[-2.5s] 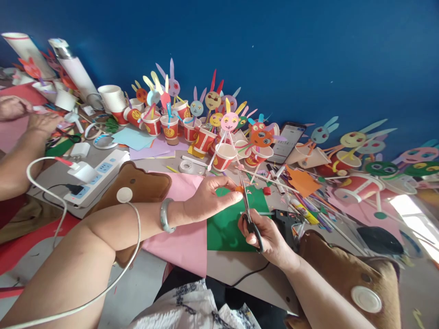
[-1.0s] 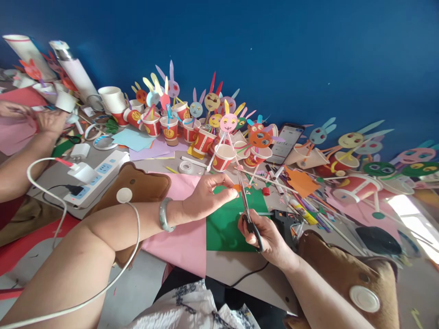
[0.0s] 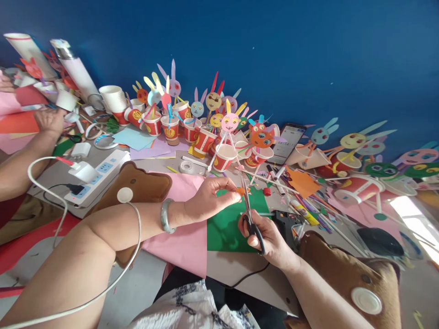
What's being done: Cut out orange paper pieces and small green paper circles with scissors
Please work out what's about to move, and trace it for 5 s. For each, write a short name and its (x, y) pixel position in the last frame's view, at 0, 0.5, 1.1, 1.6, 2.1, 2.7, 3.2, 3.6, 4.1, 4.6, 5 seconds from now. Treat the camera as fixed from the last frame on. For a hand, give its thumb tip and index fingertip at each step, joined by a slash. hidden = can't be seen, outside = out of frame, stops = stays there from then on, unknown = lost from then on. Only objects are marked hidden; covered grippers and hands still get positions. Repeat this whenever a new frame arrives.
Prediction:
black-handled scissors: (250, 215) (250, 215) (248, 214) (263, 208) (255, 206) (235, 217) (230, 218) (230, 219) (230, 218) (231, 218) (234, 216)
small orange paper piece: (241, 191) (241, 192) (240, 191) (240, 192) (237, 215) (213, 199) (196, 188) (195, 190) (195, 191) (194, 191) hidden
left hand: (241, 196)/(238, 198) (241, 196)/(237, 198) (239, 195)/(235, 197) (238, 190)/(237, 199) (233, 214)/(232, 220) (210, 193)/(204, 199) (191, 187)/(188, 193) (192, 192)/(187, 196) (191, 190)/(188, 194) (190, 187)/(188, 188) (220, 157)/(211, 168)
right hand: (251, 239)/(246, 236) (250, 238)/(245, 235) (250, 235)/(244, 234) (249, 218)/(247, 222) (237, 213)/(241, 219) (227, 223)/(233, 231) (224, 226)/(236, 234) (225, 226)/(237, 234) (225, 225)/(237, 234) (226, 225)/(238, 234) (228, 222)/(238, 230)

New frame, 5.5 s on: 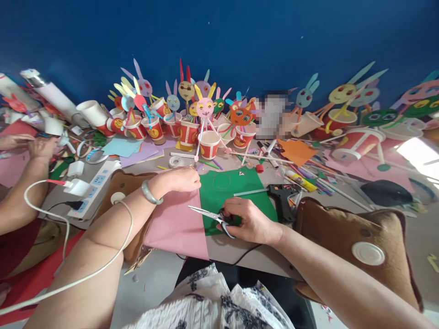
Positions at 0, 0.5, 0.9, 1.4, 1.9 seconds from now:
black-handled scissors: (217, 218) (229, 202) (224, 206) (220, 211) (221, 209)
left hand: (194, 183)/(188, 189) (203, 177)/(204, 175) (215, 191)/(207, 174) (210, 179)/(209, 174) (215, 168)/(214, 158)
right hand: (220, 223)/(228, 223) (224, 209)/(238, 212) (223, 211)/(235, 214) (225, 213)/(232, 216) (225, 211)/(231, 214)

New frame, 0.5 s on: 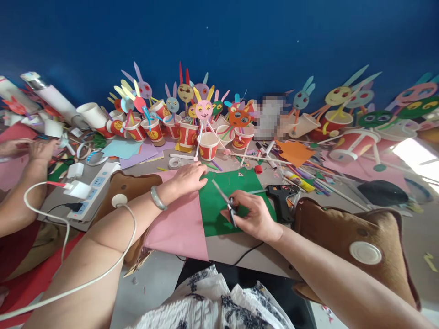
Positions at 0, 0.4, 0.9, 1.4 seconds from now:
black-handled scissors: (228, 203) (224, 207) (220, 212) (220, 210)
left hand: (203, 178)/(203, 177) (214, 192)/(206, 176) (209, 180)/(208, 175) (214, 170)/(213, 160)

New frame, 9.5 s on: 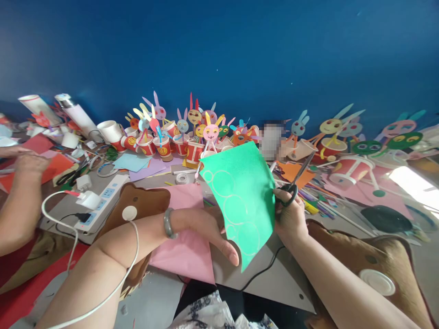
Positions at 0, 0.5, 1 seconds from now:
green paper sheet: (244, 196) (247, 188) (268, 196)
right hand: (272, 190)/(282, 197) (265, 195)/(273, 198) (264, 195)/(266, 194)

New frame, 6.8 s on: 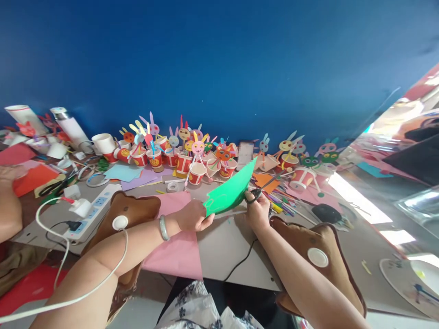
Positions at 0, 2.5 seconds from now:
black-handled scissors: (259, 191) (231, 205)
green paper sheet: (231, 190) (208, 155)
left hand: (214, 215)/(208, 217) (208, 187)/(196, 202)
right hand: (246, 192)/(247, 195) (229, 217)/(225, 218)

